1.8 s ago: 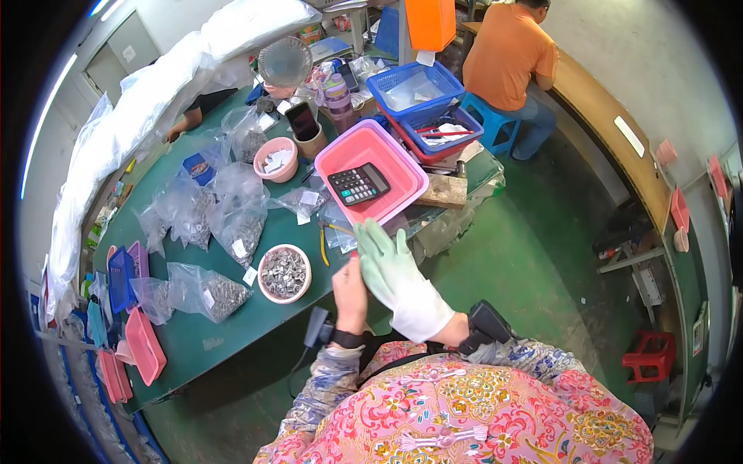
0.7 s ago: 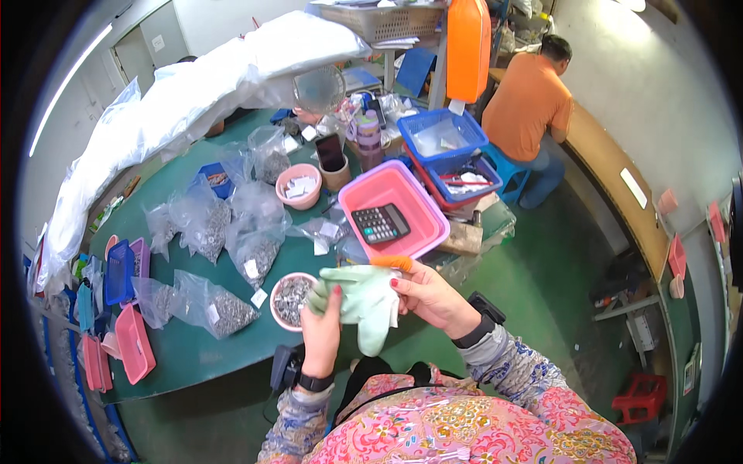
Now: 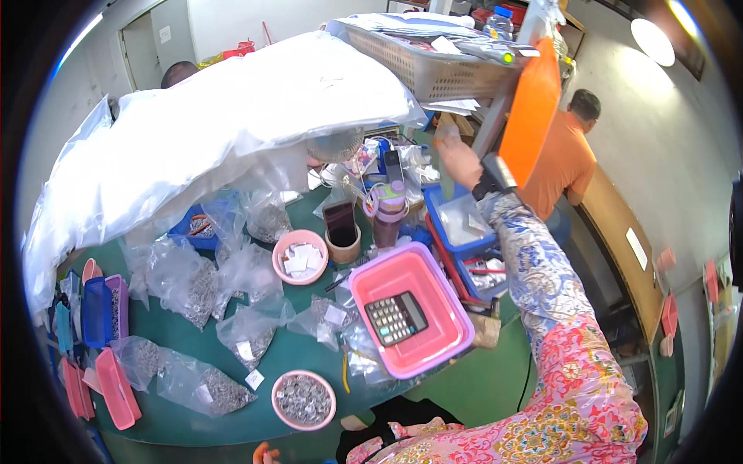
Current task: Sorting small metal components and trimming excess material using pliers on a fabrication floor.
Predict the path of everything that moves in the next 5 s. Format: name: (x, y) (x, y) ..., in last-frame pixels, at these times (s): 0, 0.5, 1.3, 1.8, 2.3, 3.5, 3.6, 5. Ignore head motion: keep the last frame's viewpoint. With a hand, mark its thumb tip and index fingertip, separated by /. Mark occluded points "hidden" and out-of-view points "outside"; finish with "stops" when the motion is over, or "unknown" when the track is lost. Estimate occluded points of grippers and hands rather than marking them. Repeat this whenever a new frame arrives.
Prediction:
left hand: (266, 454)/(264, 445) outside (281, 439)/(280, 432) (293, 410)/(289, 397) (284, 405)/(278, 394) (308, 398)/(310, 388) (319, 401)/(320, 392) (614, 336)/(610, 338)
right hand: (442, 156)/(435, 146) (419, 182)/(420, 179) (426, 250)/(413, 246) (342, 384)/(334, 363) (324, 388)/(313, 374) (457, 437)/(456, 429) (471, 440)/(470, 431) (668, 379)/(663, 382)

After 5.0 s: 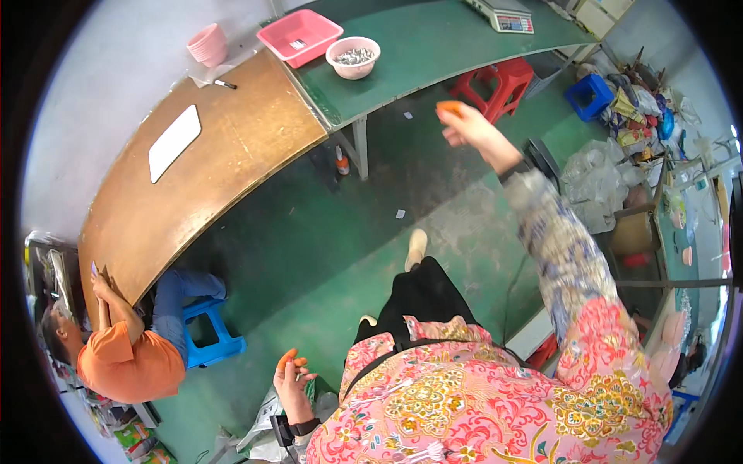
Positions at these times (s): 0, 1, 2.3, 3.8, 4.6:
small white paper scrap: (407, 115) hidden (423, 117) (406, 208) (416, 204)
left hand: (290, 360)/(295, 352) (343, 238)/(348, 241) (400, 128)/(398, 118) (388, 242)/(385, 242) (391, 234)/(389, 234)
right hand: (439, 112)/(439, 110) (513, 145)/(507, 146) unknown

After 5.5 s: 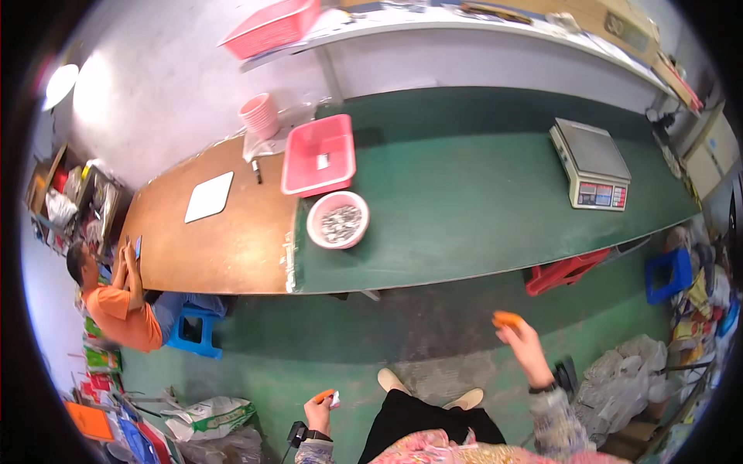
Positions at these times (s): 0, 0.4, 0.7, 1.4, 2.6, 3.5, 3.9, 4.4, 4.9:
pink bowl of metal parts: (339, 220) (346, 217) (336, 227) (201, 446) hidden hidden hidden hidden hidden
small white paper scrap: (334, 399) (285, 431) (306, 460) outside outside hidden hidden hidden hidden
small white paper scrap: (336, 400) (274, 431) (296, 460) outside outside hidden hidden hidden hidden
left hand: (329, 397)/(331, 391) (279, 433)/(280, 428) (298, 459)/(300, 456) outside outside unknown
right hand: (503, 329)/(501, 315) (369, 217)/(376, 220) (373, 227)/(371, 220) (219, 424)/(221, 422) outside outside unknown

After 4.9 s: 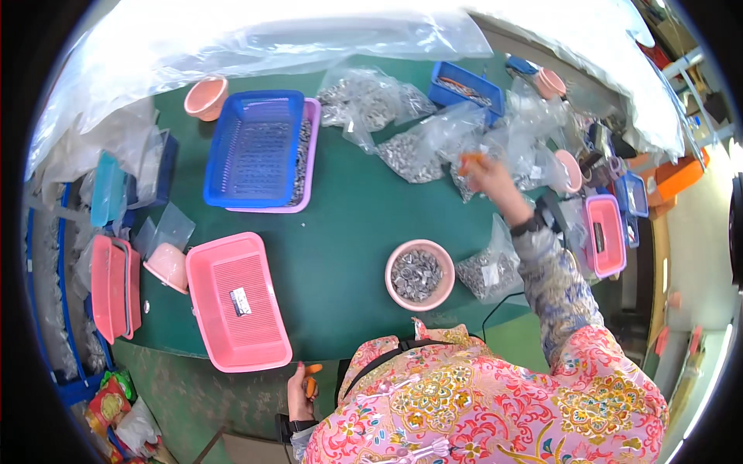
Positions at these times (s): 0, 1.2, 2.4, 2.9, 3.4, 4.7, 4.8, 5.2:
pink bowl of metal parts: hidden (546, 269) (573, 284) (432, 295) (423, 276) (413, 278) stops
left hand: (296, 362)/(318, 369) (341, 338)/(352, 343) (382, 345)/(391, 347) (356, 336)/(366, 336) (382, 310)/(382, 301) (385, 299)/(383, 301) (377, 299)/(377, 300) (365, 311)/(370, 312)
right hand: (463, 164)/(461, 164) (564, 283)/(551, 281) (594, 286)/(581, 288) (465, 288)/(452, 296) (454, 263)/(448, 271) (405, 290)/(403, 279) (404, 288)/(404, 277) (402, 272)/(408, 267)

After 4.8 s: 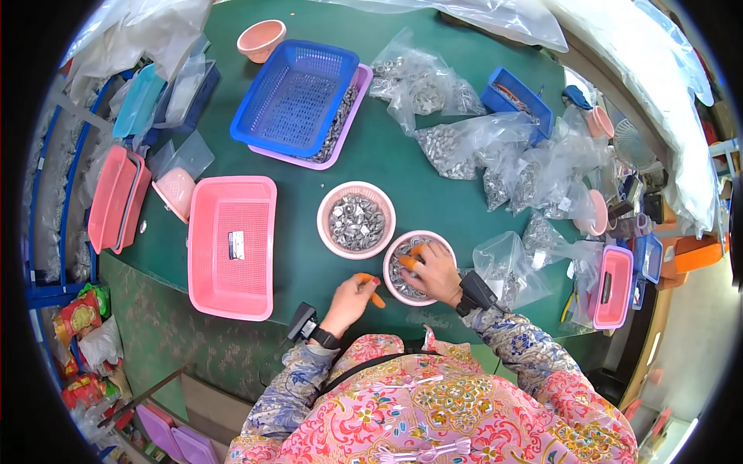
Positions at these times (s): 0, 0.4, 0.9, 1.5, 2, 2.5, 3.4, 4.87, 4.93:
left hand: (374, 280)/(374, 282) (359, 289)/(363, 292) (350, 285)/(355, 288) (347, 279)/(353, 281) (398, 265)/(396, 257) (390, 273)/(389, 269) (364, 269)/(361, 257) (338, 247)/(338, 239) (344, 258)/(345, 251)
right hand: (405, 276)/(408, 266) (408, 260)/(416, 256) (358, 185)/(362, 191) (427, 270)/(430, 245) (414, 287)/(416, 256) (424, 270)/(427, 257) (422, 285)/(418, 253) (421, 272)/(418, 254) (424, 289)/(420, 268)

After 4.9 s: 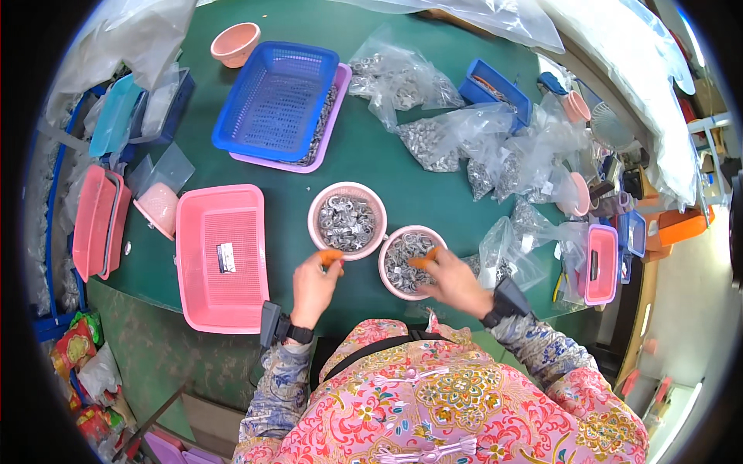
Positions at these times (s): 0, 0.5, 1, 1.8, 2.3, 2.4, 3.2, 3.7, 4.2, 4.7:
blue mesh basket: (276, 102) (276, 102) (276, 102) (276, 102) (276, 102) (276, 102) (276, 102) (289, 102) (200, 125) (192, 125)
left hand: (338, 259)/(338, 252) (363, 267)/(360, 257) (241, 174)/(226, 144) (329, 294)/(328, 281) (321, 303)/(321, 292) (320, 304)/(320, 293) (316, 280)/(318, 271) (270, 325)/(277, 318) (216, 343)/(220, 338) (230, 362)/(234, 356)
right hand: (421, 282)/(415, 262) (414, 278)/(409, 258) (419, 284)/(416, 273) (422, 279)/(422, 270) (407, 235)/(401, 229) (381, 222)/(377, 215) (353, 243)/(341, 232) (323, 114)/(337, 120) (224, 129)/(235, 139) (161, 204)/(167, 182)

